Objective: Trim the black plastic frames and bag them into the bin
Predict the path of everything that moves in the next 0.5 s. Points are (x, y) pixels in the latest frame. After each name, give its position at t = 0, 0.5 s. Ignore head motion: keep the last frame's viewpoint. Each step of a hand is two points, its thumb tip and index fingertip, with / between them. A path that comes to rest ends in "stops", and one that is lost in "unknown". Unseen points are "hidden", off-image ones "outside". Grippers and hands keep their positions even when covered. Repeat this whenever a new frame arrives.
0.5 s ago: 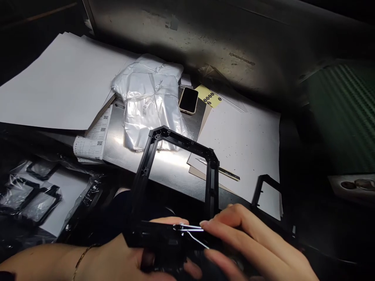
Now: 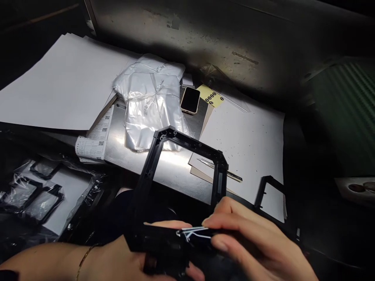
metal nail clipper: (193, 233) (231, 164)
left hand: outside/(198, 236) (182, 264)/(186, 218)
right hand: (215, 236)/(204, 234) (238, 170)/(235, 165)

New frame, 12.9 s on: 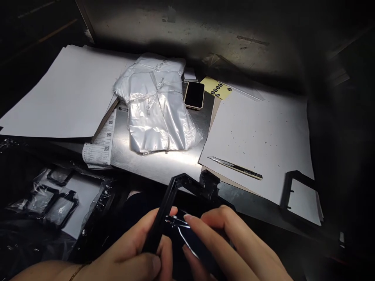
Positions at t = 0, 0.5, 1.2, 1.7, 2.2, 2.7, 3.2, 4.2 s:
black plastic frame: (185, 215) (184, 211) (182, 181) (166, 230) (170, 220) (181, 215) (190, 213) (179, 216)
metal nail clipper: hidden hidden (253, 156) (255, 163) stops
slim cream utility knife: (236, 168) (236, 168) (236, 168) (241, 173) (220, 196) (220, 202) (235, 202) (213, 201)
left hand: (171, 253)/(176, 210) (174, 251)/(176, 206) (154, 189)/(170, 172) (176, 193)/(178, 199) (194, 164)/(182, 191) (165, 188)/(155, 219) (169, 196)/(158, 224) (181, 205)/(180, 216)

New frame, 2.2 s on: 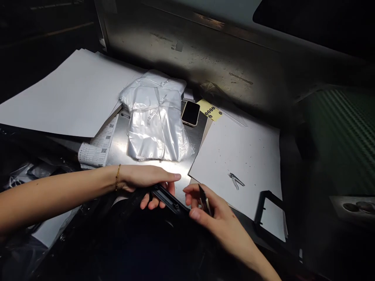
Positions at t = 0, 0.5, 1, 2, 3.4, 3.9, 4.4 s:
black plastic frame: (161, 222) (173, 217) (180, 216) (171, 217) (172, 224) stops
slim cream utility knife: (205, 203) (208, 206) (220, 207) (200, 200) hidden (197, 213) hidden
left hand: (187, 174)/(175, 197) (161, 193)/(151, 218) (165, 199)/(153, 222) (174, 207)/(172, 217) (168, 211)/(173, 220) (171, 211)/(181, 214) (170, 219)/(177, 225)
right hand: (185, 200)/(184, 196) (183, 211)/(190, 214) (210, 216)/(198, 197) (227, 234)/(204, 192) unknown

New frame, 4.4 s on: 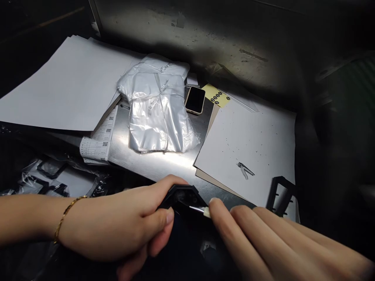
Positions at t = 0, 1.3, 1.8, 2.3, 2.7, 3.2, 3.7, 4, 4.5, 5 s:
black plastic frame: (179, 220) (173, 218) (172, 220) (174, 219) (171, 219) (171, 221) (172, 214) (152, 224) (127, 183) hidden
slim cream utility knife: hidden hidden hidden hidden (220, 174) (228, 177) stops
left hand: (175, 213)/(183, 218) (173, 200)/(175, 215) (169, 204)/(174, 217) (166, 201)/(172, 205) (157, 196)/(165, 199) (162, 199)/(169, 211) (155, 195)/(164, 197) (149, 195)/(151, 194) (109, 184)/(108, 192) unknown

